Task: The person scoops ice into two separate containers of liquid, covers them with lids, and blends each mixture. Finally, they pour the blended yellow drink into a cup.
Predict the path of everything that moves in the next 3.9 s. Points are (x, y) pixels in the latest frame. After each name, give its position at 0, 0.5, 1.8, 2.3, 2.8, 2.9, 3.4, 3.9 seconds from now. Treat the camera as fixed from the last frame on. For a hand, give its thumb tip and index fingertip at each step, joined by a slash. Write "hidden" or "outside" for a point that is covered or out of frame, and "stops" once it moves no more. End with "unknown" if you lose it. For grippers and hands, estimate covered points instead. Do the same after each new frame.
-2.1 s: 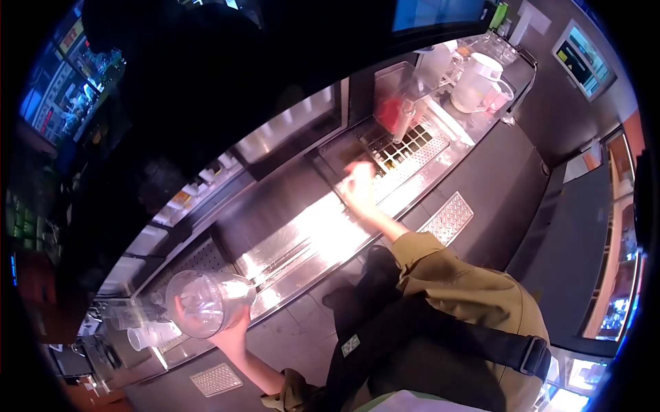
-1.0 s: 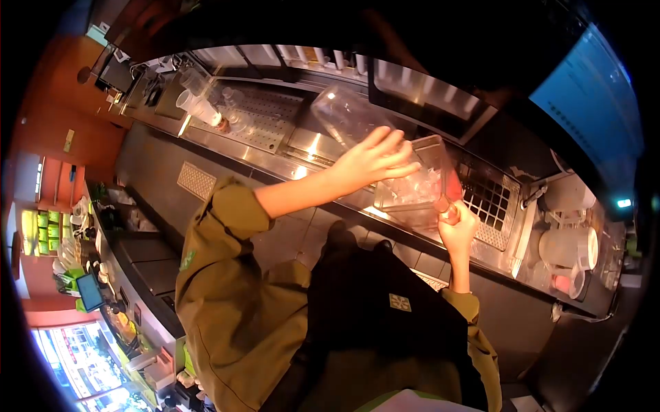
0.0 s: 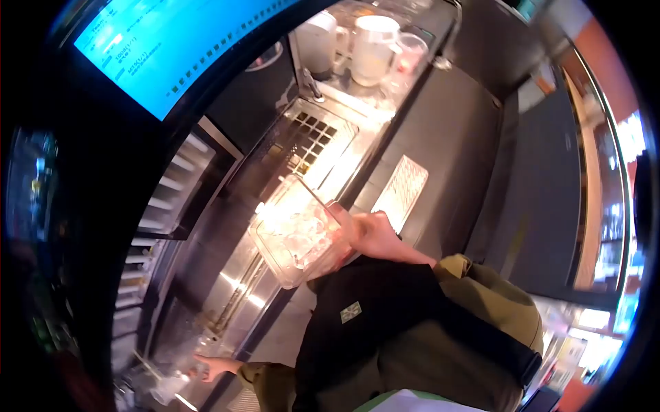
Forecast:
clear plastic measuring pitcher: (186, 345) (186, 377) hidden hidden hidden hidden hidden hidden
clear blender jar with red mixture: (301, 233) (282, 350) outside outside outside stops
left hand: (195, 351)/(197, 375) (313, 386)/(310, 390) outside outside outside outside outside outside
right hand: (347, 232)/(345, 224) (317, 312)/(323, 306) outside outside outside outside outside outside

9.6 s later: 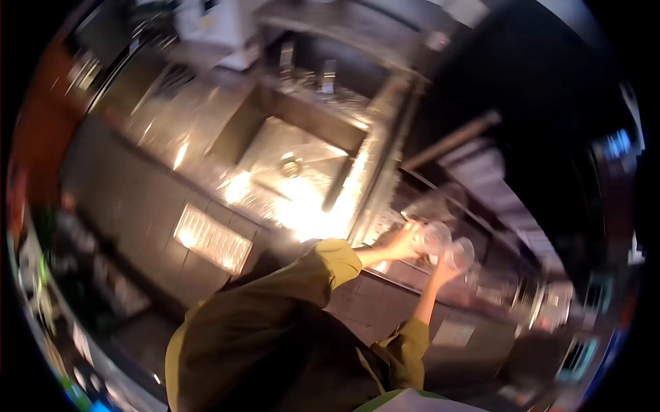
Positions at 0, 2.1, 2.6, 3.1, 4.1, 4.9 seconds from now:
clear blender jar with yellow mixture: hidden outside (104, 67) (105, 71) (101, 95) (114, 65)
black square blender lid: hidden outside (133, 64) (130, 47) (155, 108) (155, 108)
clear plastic drink cup: (430, 240) hidden (106, 53) stops
clear plastic drink cup: (456, 254) hidden (184, 114) stops
right hand: (442, 249)/(468, 256) outside (95, 67)/(96, 68) (90, 81)/(91, 81) (82, 110)/(76, 113) (108, 69)/(111, 64)

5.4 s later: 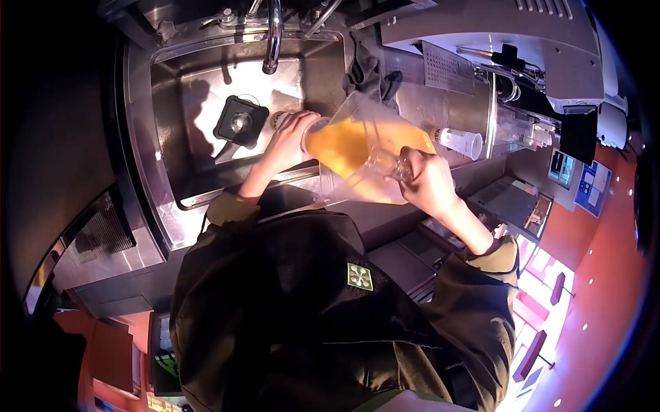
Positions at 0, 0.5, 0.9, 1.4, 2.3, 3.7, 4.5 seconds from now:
clear blender jar with yellow mixture: (369, 149) (374, 147) (381, 145) (382, 143) (383, 142) (383, 154) (404, 171)
clear plastic drink cup: (302, 132) (306, 130) (307, 131) (307, 131) (308, 129) (311, 133) (337, 140)
left hand: (316, 153)/(317, 115) (320, 151)/(318, 113) (321, 152)/(320, 113) (323, 151)/(320, 112) (325, 148)/(322, 109) (326, 150)/(319, 114) (351, 157)/(349, 117)
right hand: (402, 177)/(405, 163) (408, 175)/(411, 163) (403, 174)/(416, 166) (410, 168)/(419, 163) (407, 168)/(420, 158) (411, 178)/(417, 167) (441, 206)/(450, 209)

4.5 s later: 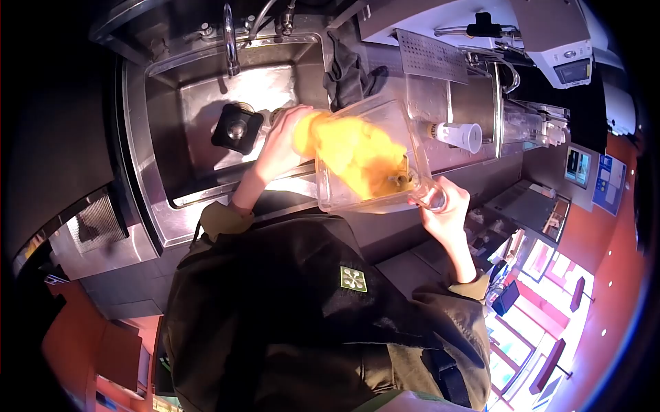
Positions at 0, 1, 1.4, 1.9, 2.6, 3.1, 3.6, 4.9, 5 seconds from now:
clear blender jar with yellow mixture: (371, 158) (446, 208) (439, 211) (476, 220) (487, 241) (417, 207) (333, 143) (323, 127) (325, 129)
clear plastic drink cup: (299, 131) (405, 134) (403, 144) (422, 135) (438, 114) stops
clear plastic drink cup: (459, 135) (459, 135) (459, 135) (459, 135) (464, 141) (347, 169) (277, 133) stops
left hand: (319, 148)/(310, 107) (419, 156)/(425, 120) (417, 167)/(429, 140) (437, 154)/(438, 124) (466, 159)/(473, 129) (350, 191)/(358, 152) (285, 153)/(279, 109) (288, 148)/(283, 110) (288, 148)/(282, 111)
right hand: (418, 194)/(429, 197) (464, 245)/(470, 249) (460, 246)/(467, 247) (482, 258)/(480, 259) (491, 270)/(490, 277) (446, 240)/(460, 242) (362, 184)/(371, 172) (351, 152)/(353, 140) (349, 153)/(351, 139)

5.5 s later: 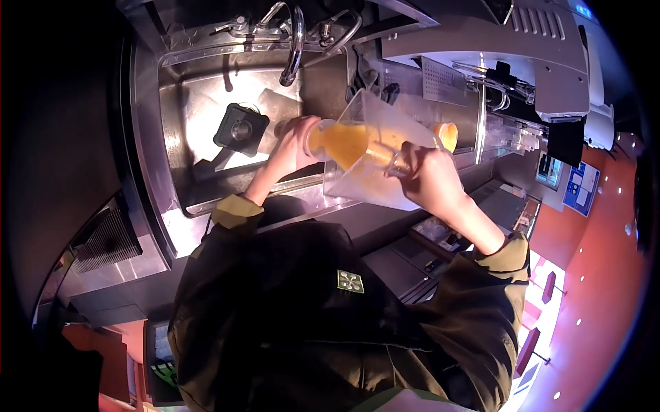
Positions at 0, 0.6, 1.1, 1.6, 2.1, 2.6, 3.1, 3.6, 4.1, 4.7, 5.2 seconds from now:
clear blender jar with yellow mixture: (379, 150) (379, 151) (374, 149) (379, 152) (375, 150) (373, 147) (377, 144) (380, 144) (369, 140) (360, 135) (367, 122)
clear plastic drink cup: (311, 138) (307, 140) (310, 139) (312, 140) (308, 139) (310, 137) (311, 137) (306, 134) (291, 126) (286, 127) (294, 124)
left hand: (323, 155)/(321, 121) (323, 153)/(319, 120) (325, 152)/(320, 118) (328, 155)/(324, 121) (325, 153)/(322, 120) (325, 152)/(315, 117) (324, 153)/(315, 118) (318, 149)/(305, 113) (302, 143)/(278, 105) (296, 141)/(277, 106) (305, 138)/(284, 105)
right hand: (401, 172)/(410, 165) (401, 176)/(404, 166) (405, 170)/(407, 160) (407, 169)/(409, 160) (405, 166)/(405, 157) (407, 165)/(405, 159) (405, 172)/(403, 161) (414, 172)/(411, 158) (412, 164)/(412, 155) (386, 169)/(382, 166) (378, 168)/(369, 160)

